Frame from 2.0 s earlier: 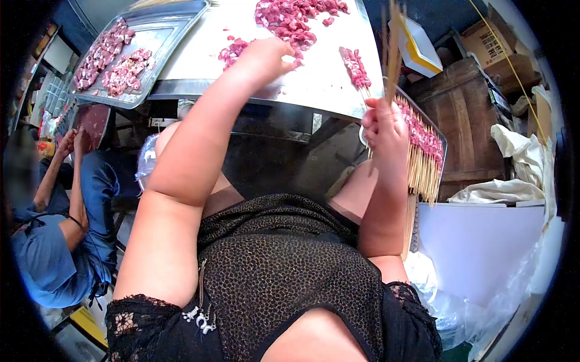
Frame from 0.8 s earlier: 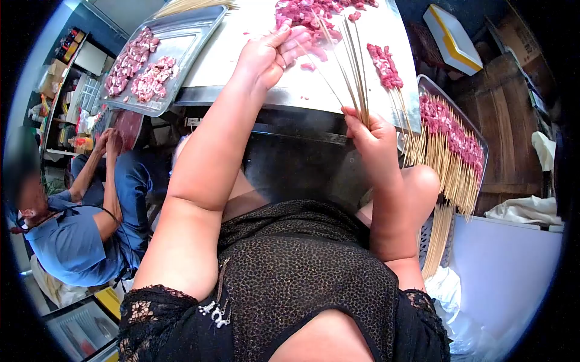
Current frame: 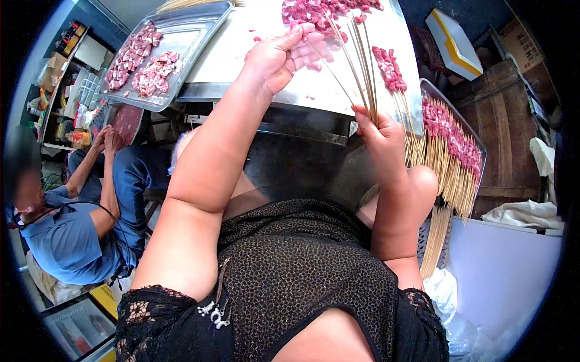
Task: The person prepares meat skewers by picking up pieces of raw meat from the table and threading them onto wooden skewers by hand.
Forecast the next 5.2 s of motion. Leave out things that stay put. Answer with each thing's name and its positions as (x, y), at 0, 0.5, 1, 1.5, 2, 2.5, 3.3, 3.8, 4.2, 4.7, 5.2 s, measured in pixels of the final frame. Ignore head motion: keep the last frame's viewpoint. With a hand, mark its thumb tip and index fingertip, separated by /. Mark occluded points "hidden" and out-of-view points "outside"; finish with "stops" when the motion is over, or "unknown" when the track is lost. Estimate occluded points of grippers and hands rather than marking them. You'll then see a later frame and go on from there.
bundle of wooden skewers: (370, 91) (368, 89) (362, 89) (361, 91) (358, 89) (360, 90) (360, 92) (384, 85) (381, 64) (361, 78) (352, 78)
single wooden skewer: (338, 81) (336, 81) (333, 80) (330, 82) (329, 80) (328, 82) (328, 83) (356, 66) (350, 56) (327, 70) (334, 74)
red raw meat piece: (296, 26) (301, 30) (306, 33) (294, 27) (301, 32) (304, 31) (319, 54) (358, 72) (352, 62) (334, 79) (341, 83)
fatty raw meat piece: hidden hidden hidden hidden hidden hidden hidden hidden hidden (275, 18) (273, 33)
left hand: (297, 25)/(313, 28) (302, 32)/(315, 31) (309, 36)/(323, 38) (295, 28)/(308, 28) (302, 33)/(315, 34) (303, 32)/(314, 32) (309, 42)/(319, 46) (360, 78)/(367, 88) (287, 54)/(282, 50) (280, 18)/(282, 23) (286, 37)/(287, 31)
right hand: (359, 116)/(355, 109) (357, 116)/(354, 109) (349, 115)/(344, 107) (350, 117)/(345, 111) (345, 113)/(341, 107) (346, 117)/(341, 112) (341, 118)/(336, 113) (365, 103)/(361, 96) (362, 84)/(354, 80) (349, 102)/(343, 96) (358, 101)/(355, 95)

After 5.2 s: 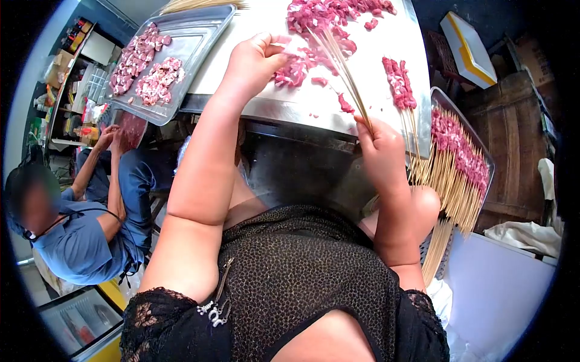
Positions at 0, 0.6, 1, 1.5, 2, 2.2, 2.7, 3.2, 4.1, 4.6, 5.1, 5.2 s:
bundle of wooden skewers: (357, 100) (373, 94) (376, 94) (373, 96) (367, 99) (371, 99) (368, 99) (356, 100) (381, 89) (383, 65) (394, 58) (392, 59)
single wooden skewer: (339, 94) (350, 87) (352, 87) (349, 89) (343, 90) (347, 89) (343, 88) (330, 93) (362, 71) (368, 46) (376, 43) (373, 43)
red raw meat piece: (345, 104) (356, 96) (358, 96) (355, 97) (349, 100) (353, 99) (349, 97) (336, 102) (364, 81) (369, 53) (377, 53) (375, 53)
fatty raw meat piece: (275, 47) (294, 45) (293, 41) (282, 32) (283, 37) (281, 33) (275, 28) (286, 35) (318, 54) (310, 67) hidden hidden
left hand: (288, 52)/(289, 44) (296, 46)/(284, 56) (295, 46)/(296, 52) (283, 35)/(291, 33) (268, 22)/(296, 31) (288, 32)/(298, 35) (277, 29)/(284, 28) (277, 22)/(302, 30) (323, 75)/(335, 61) (306, 82)/(324, 45) (274, 53)/(282, 22) (269, 52)/(278, 25)
right hand: (362, 124)/(360, 118) (372, 119)/(370, 114) (373, 121)/(370, 114) (370, 122)/(367, 115) (365, 123)/(362, 116) (368, 123)/(365, 116) (364, 121)/(362, 114) (354, 125)/(349, 117) (359, 109)/(359, 103) (360, 86)/(356, 89) (370, 91)/(370, 87) (367, 95)/(368, 90)

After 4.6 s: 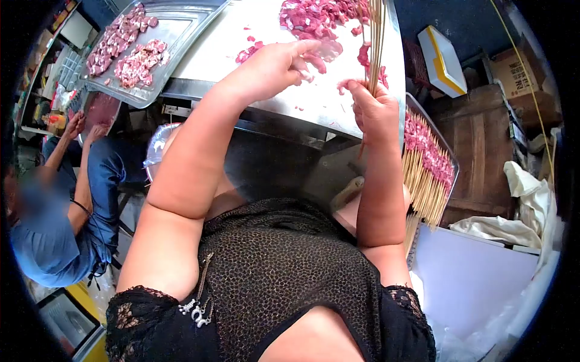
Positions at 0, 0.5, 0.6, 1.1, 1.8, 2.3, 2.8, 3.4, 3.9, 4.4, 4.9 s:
bundle of wooden skewers: (374, 68) (388, 63) (387, 63) (378, 68) (379, 68) (360, 102) (353, 99) (354, 95) (356, 100) (348, 98) (356, 96)
single wooden skewer: (363, 50) (374, 48) (373, 48) (365, 51) (367, 58) (331, 92) (325, 91) (320, 86) (321, 92) (316, 89) (321, 84)
red raw meat piece: (363, 56) (374, 57) (373, 57) (366, 61) (367, 69) (335, 103) (330, 102) (324, 96) (326, 101) (320, 99) (325, 93)
left hand: (302, 74)/(323, 43) (272, 44)/(286, 16) (267, 42)/(281, 18) (247, 44)/(259, 27) (310, 50)/(323, 52) (288, 27)/(303, 30) (293, 32)/(308, 33) (302, 41)/(319, 48) (287, 27)/(306, 32) (287, 31)/(306, 36) (289, 31)/(312, 41)
right hand: (351, 84)/(347, 86) (363, 88)/(363, 85) (360, 92)/(360, 88) (350, 97)/(354, 93) (366, 87)/(355, 90) (346, 129)/(343, 124) (340, 129)/(339, 121) (334, 121)/(333, 111) (337, 127)/(336, 118) (328, 123)/(327, 114) (329, 119)/(327, 109)

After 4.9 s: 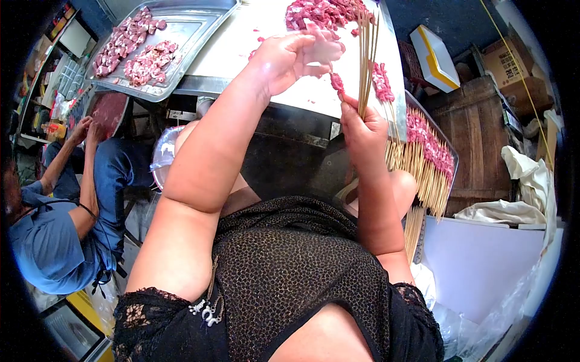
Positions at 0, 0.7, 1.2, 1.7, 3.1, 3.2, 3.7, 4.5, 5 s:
bundle of wooden skewers: (365, 85) (351, 86) (350, 77) (337, 94) (360, 97) stops
single wooden skewer: (333, 75) (325, 78) (326, 81) (315, 79) (331, 78) stops
pale pink raw meat piece: (314, 33) (303, 30) (317, 44) hidden (326, 71) stops
pink raw meat slice: hidden hidden hidden hidden (306, 23) (297, 21) (293, 19) (309, 27) (307, 31)
left hand: (306, 28)/(326, 37) (300, 30)/(316, 33) (308, 40)/(323, 44) (311, 56)/(314, 61) (314, 25)/(320, 29) (307, 23)/(313, 27) (300, 20)/(306, 22) (313, 30)/(321, 32) (303, 23)/(312, 26)
right hand: (343, 107)/(340, 98) (339, 109)/(339, 101) (331, 95)/(324, 89) (330, 118)/(322, 113) (353, 120)/(348, 110) stops

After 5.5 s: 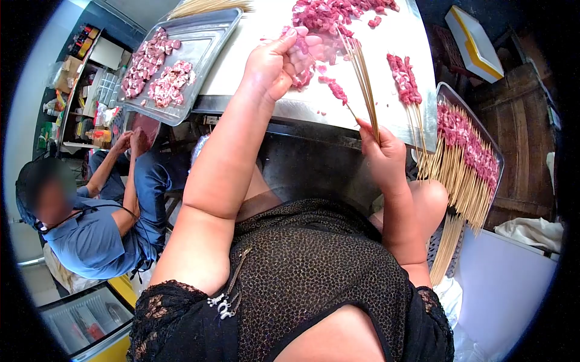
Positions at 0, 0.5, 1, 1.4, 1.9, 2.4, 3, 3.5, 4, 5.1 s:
bundle of wooden skewers: (371, 107) (372, 106) (367, 102) (362, 106) (370, 117) (362, 121) (430, 107) (414, 88) (368, 109) (364, 106)
single wooden skewer: (336, 90) (338, 89) (335, 87) (331, 87) (335, 93) (328, 96) (396, 56) (405, 93) stops
single wooden skewer: hidden hidden hidden hidden hidden hidden hidden hidden (348, 99) (331, 87)
pink raw meat slice: (299, 40) (319, 44) (325, 56) (318, 46) (312, 52) (342, 38) (381, 22) hidden hidden hidden
small pink raw meat piece: hidden hidden hidden hidden hidden hidden hidden (293, 72) (296, 43) (299, 43)
left hand: (291, 31)/(305, 31) (306, 40)/(319, 42) (323, 51)/(338, 51) (303, 41)/(330, 46) (302, 42)/(319, 45) (300, 46)/(326, 60) (366, 123)/(372, 110) (289, 80)/(289, 74) (295, 46)/(307, 47) (298, 48)/(313, 45)
right hand: (364, 132)/(359, 122) (362, 132)/(357, 122) (355, 129)/(349, 118) (345, 132)/(337, 119) (352, 140)/(345, 131) (343, 145)/(337, 135) (403, 131)/(400, 117) (400, 110)/(391, 101) (361, 125)/(358, 121) (352, 126)/(350, 118)

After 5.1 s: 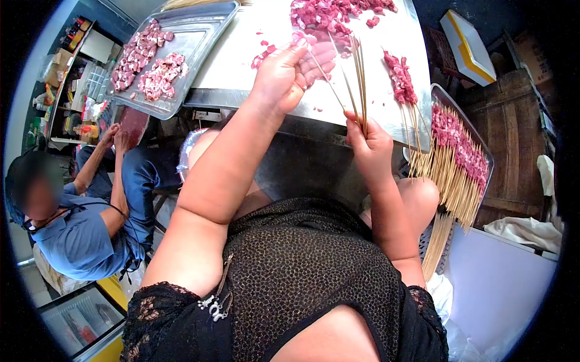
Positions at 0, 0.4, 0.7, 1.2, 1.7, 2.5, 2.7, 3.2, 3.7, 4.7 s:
bundle of wooden skewers: (362, 104) (375, 103) (366, 105) (365, 106) (363, 110) (374, 101) (379, 95) (387, 96) (382, 99) hidden
single wooden skewer: (329, 83) (344, 87) (332, 88) (330, 89) (329, 92) (341, 77) (347, 69) (357, 75) (352, 79) hidden
small pink raw meat piece: (300, 38) (302, 40) (299, 36) (302, 40) (310, 46) (336, 65) (352, 82) (359, 84) (354, 87) hidden
pink raw meat strip: hidden hidden hidden hidden hidden hidden hidden hidden (293, 35) (280, 25)
left hand: (300, 42)/(314, 41) (307, 47)/(325, 56) (298, 36)/(308, 37) (299, 43)/(314, 43) (306, 46)/(321, 49) (334, 64)/(347, 69) (351, 78)/(361, 85) (286, 42)/(292, 35) (292, 33)/(293, 35) (295, 32)/(289, 26)
right hand: (350, 124)/(347, 115) (360, 122)/(356, 113) (352, 128)/(349, 119) (351, 126)/(346, 118) (342, 131)/(337, 124) (351, 118)/(346, 110) (358, 110)/(354, 100) (366, 110)/(361, 103) (364, 113)/(357, 106) unknown

